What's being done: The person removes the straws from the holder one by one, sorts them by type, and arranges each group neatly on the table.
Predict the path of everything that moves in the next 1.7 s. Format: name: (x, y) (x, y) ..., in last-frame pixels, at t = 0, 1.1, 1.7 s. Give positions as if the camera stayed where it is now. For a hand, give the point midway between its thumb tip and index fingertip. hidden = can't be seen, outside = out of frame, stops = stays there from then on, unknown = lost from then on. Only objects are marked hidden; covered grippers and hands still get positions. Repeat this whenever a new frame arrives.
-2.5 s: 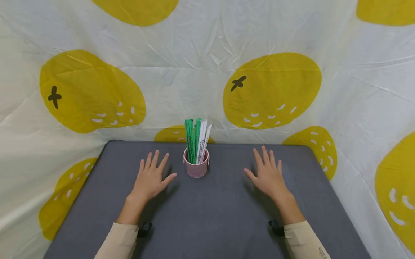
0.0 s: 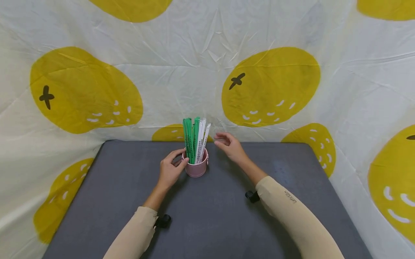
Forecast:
right hand: (220, 138) (210, 135) (214, 128)

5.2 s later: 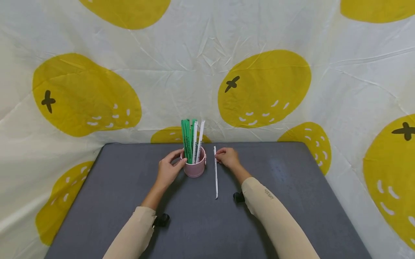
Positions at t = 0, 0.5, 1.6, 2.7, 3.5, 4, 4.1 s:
white wrapped straw: (200, 143) (200, 143) (200, 143) (200, 143) (201, 140) (207, 132) (208, 130)
right hand: (219, 156) (220, 158) (217, 158) (206, 134) (206, 129) (213, 118) (216, 116)

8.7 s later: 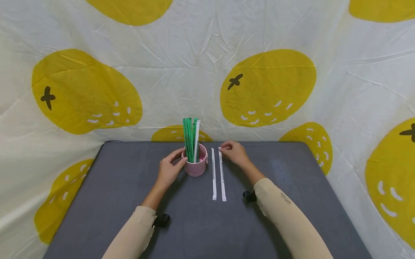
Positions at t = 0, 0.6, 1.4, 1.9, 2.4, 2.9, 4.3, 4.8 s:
white wrapped straw: (196, 142) (196, 142) (196, 141) (197, 143) (198, 137) (205, 131) (234, 140) (235, 152)
right hand: (224, 149) (211, 136) (201, 131) (201, 132) (203, 126) (211, 115) (242, 123) (241, 134)

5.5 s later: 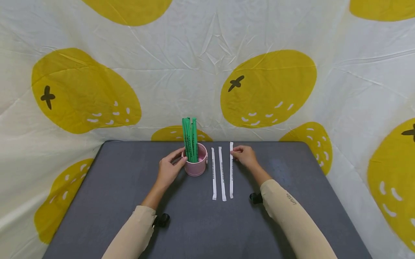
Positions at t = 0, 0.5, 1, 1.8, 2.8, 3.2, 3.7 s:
right hand: (236, 152) (233, 157) (232, 157) (232, 157) (225, 145) (214, 138) (201, 134)

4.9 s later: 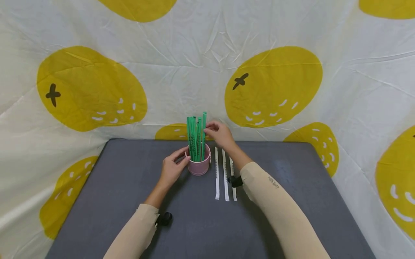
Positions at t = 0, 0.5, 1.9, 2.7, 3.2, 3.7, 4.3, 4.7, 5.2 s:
green wrapped straw: (204, 137) (212, 128) (246, 147) (242, 168) (241, 171) stops
right hand: (208, 129) (219, 115) (253, 131) (246, 153) (244, 157) (244, 158) (244, 158) (244, 158) (242, 150)

